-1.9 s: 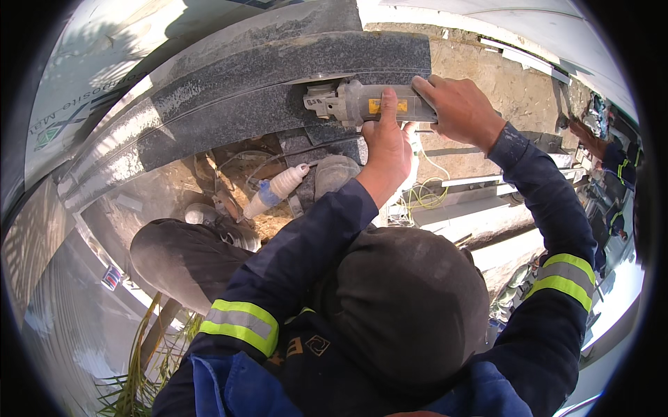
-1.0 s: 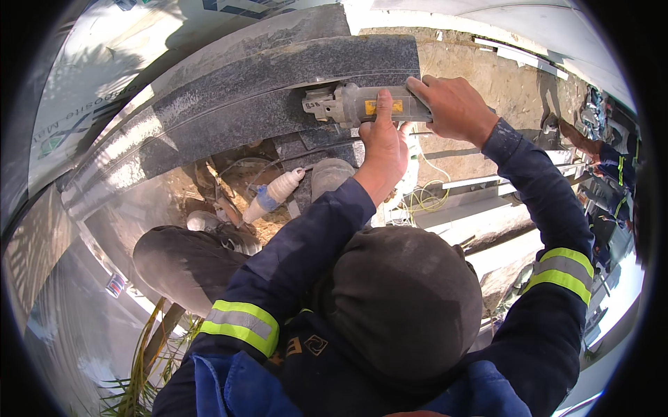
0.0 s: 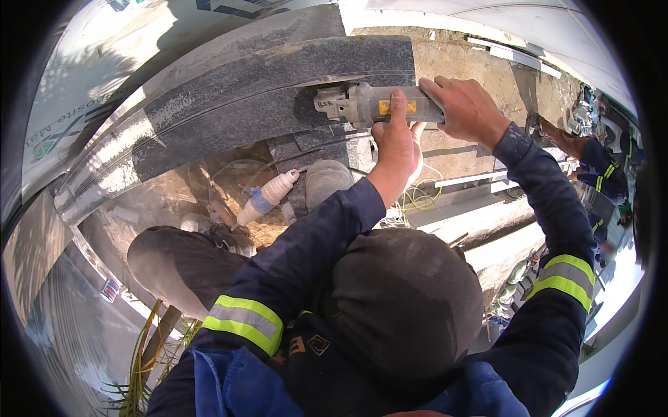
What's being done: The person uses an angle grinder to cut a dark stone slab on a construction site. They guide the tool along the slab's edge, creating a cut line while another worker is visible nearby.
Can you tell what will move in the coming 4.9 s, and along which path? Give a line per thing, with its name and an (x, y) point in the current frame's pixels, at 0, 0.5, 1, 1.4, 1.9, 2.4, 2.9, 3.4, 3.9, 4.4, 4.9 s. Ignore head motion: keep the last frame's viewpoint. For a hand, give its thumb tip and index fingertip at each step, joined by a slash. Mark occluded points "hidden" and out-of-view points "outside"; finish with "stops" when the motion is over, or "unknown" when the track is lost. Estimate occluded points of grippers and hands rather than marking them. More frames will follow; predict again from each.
gray angle grinder with yellow label: (376, 105) (361, 105) (365, 105) (380, 106) (373, 105) (242, 93) (194, 153) (209, 148) (213, 131) (203, 145) (229, 129)
left hand: (396, 92)/(391, 93) (382, 93)/(378, 94) (386, 92)/(381, 93) (398, 93)/(392, 93) (396, 94)/(392, 96) (263, 89)/(268, 93) (220, 141)/(217, 138) (248, 146)/(248, 132) (234, 132)/(248, 121) (227, 145)/(241, 133) (262, 142)/(258, 135)
right hand: (443, 113)/(420, 81) (429, 111)/(407, 82) (430, 109)/(408, 80) (441, 114)/(422, 83) (435, 117)/(417, 83) (302, 131)/(292, 84) (259, 182)/(248, 131) (268, 199)/(274, 146) (263, 192)/(266, 137) (261, 197)/(260, 148) (269, 187)/(271, 145)

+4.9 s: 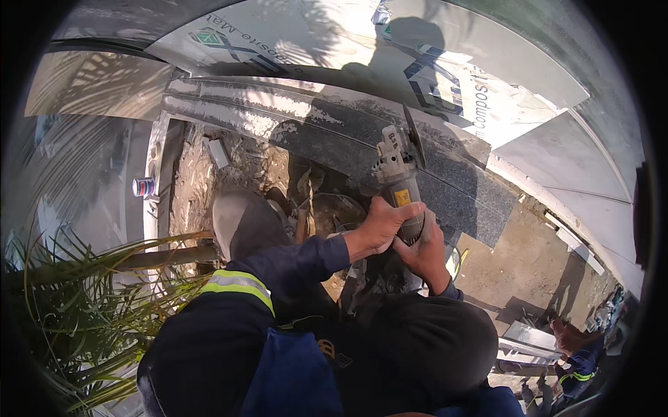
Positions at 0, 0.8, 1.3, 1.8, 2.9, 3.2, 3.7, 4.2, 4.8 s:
gray angle grinder with yellow label: (400, 182) (379, 187) (364, 189) (373, 182) (368, 174) (369, 173) (344, 153) (319, 168) (392, 166)
left hand: (419, 206)/(415, 200) (401, 207)/(400, 200) (389, 205)/(380, 183) (396, 202)/(388, 180) (379, 183)/(381, 171) (381, 183)/(386, 178) (359, 156)/(368, 154) (324, 156)/(333, 155) (364, 141)/(395, 144)
right hand: (393, 236)/(414, 212) (386, 240)/(402, 210) (375, 244)/(395, 214) (377, 239)/(399, 211) (371, 238)/(394, 211) (369, 236)/(393, 207) (353, 217)/(374, 181) (336, 223)/(346, 180) (398, 231)/(416, 197)

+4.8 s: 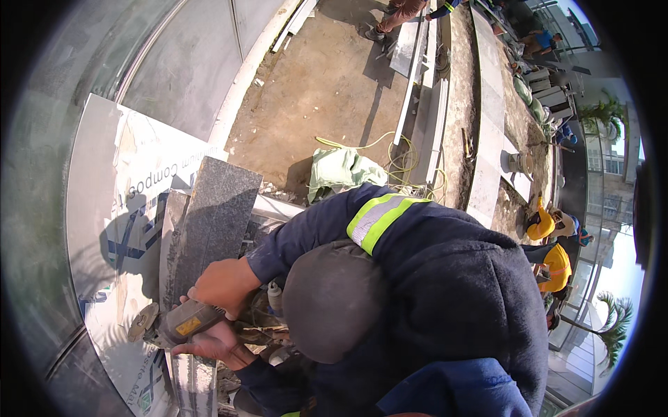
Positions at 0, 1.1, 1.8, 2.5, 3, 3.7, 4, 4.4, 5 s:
gray angle grinder with yellow label: (184, 322) (189, 345) (193, 358) (237, 254) (226, 211) (236, 205) (236, 205) (239, 200) (233, 213)
left hand: (169, 348)/(174, 304) (180, 377)/(174, 345) (197, 387)/(194, 345) (226, 277)/(216, 259) (223, 245)/(221, 228) (225, 226)/(238, 208) (223, 226)/(238, 210) (225, 220)/(239, 205) (222, 230)/(236, 217)
right hand: (234, 313)/(203, 298) (226, 322)/(193, 311) (207, 326)/(183, 326) (271, 237)/(245, 224) (255, 186)/(229, 176) (258, 170)/(236, 169) (263, 169)/(235, 172) (257, 162)/(238, 166) (250, 175)/(233, 179)

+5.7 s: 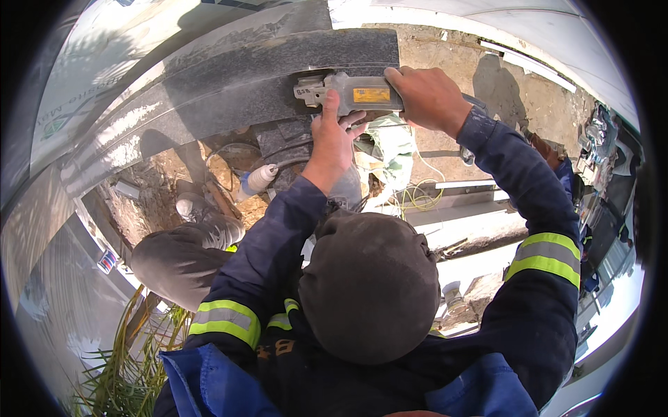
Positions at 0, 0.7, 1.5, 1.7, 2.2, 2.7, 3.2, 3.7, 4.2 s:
gray angle grinder with yellow label: (353, 93) (355, 92) (350, 92) (358, 92) (351, 91) (369, 92) (370, 92) (376, 94) (363, 92)
left hand: (329, 90)/(342, 93) (332, 90)/(346, 92) (326, 88)/(339, 91) (334, 90)/(348, 92) (325, 88)/(341, 91) (347, 90)/(360, 93) (346, 89)/(362, 92) (354, 90)/(370, 95) (341, 89)/(356, 95)
right hand: (407, 104)/(394, 79) (410, 102)/(398, 80) (404, 100)/(392, 78) (413, 102)/(400, 80) (405, 99)/(393, 78) (424, 99)/(411, 80) (426, 101)/(413, 81) (429, 104)/(417, 81) (416, 99)/(403, 78)

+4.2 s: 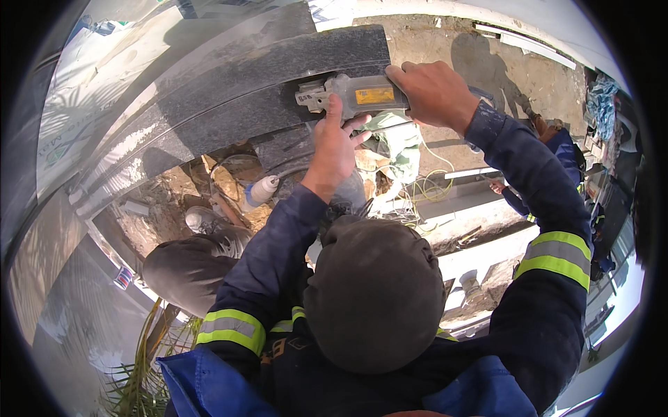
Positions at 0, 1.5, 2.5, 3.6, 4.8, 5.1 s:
gray angle grinder with yellow label: (355, 95) (372, 92) (374, 92) (389, 91) (384, 89) (382, 90)
left hand: (330, 95)/(348, 97) (348, 93)/(369, 94) (352, 92)/(369, 92) (369, 90)/(385, 97) (362, 89)/(378, 93) (363, 90)/(376, 93)
right hand: (410, 96)/(394, 76) (430, 97)/(413, 76) (428, 96)/(413, 75) (442, 97)/(427, 75) (436, 97)/(424, 76) (434, 95)/(421, 75)

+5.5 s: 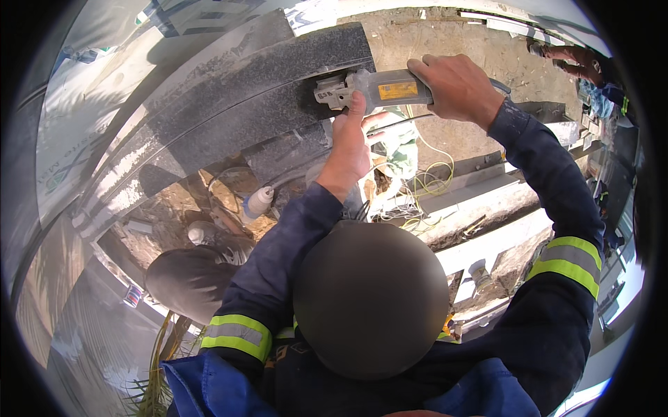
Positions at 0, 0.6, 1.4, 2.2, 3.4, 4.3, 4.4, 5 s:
gray angle grinder with yellow label: (377, 90) (383, 89) (387, 87) (381, 86) (395, 86) (387, 88) stops
left hand: (354, 92)/(370, 93) (362, 91)/(375, 92) (366, 89)/(375, 93) (362, 87)/(369, 94) (370, 87)/(381, 93) stops
right hand: (431, 92)/(416, 71) (437, 93)/(421, 69) (437, 92)/(424, 68) (434, 89)/(419, 69) (448, 93)/(431, 68) stops

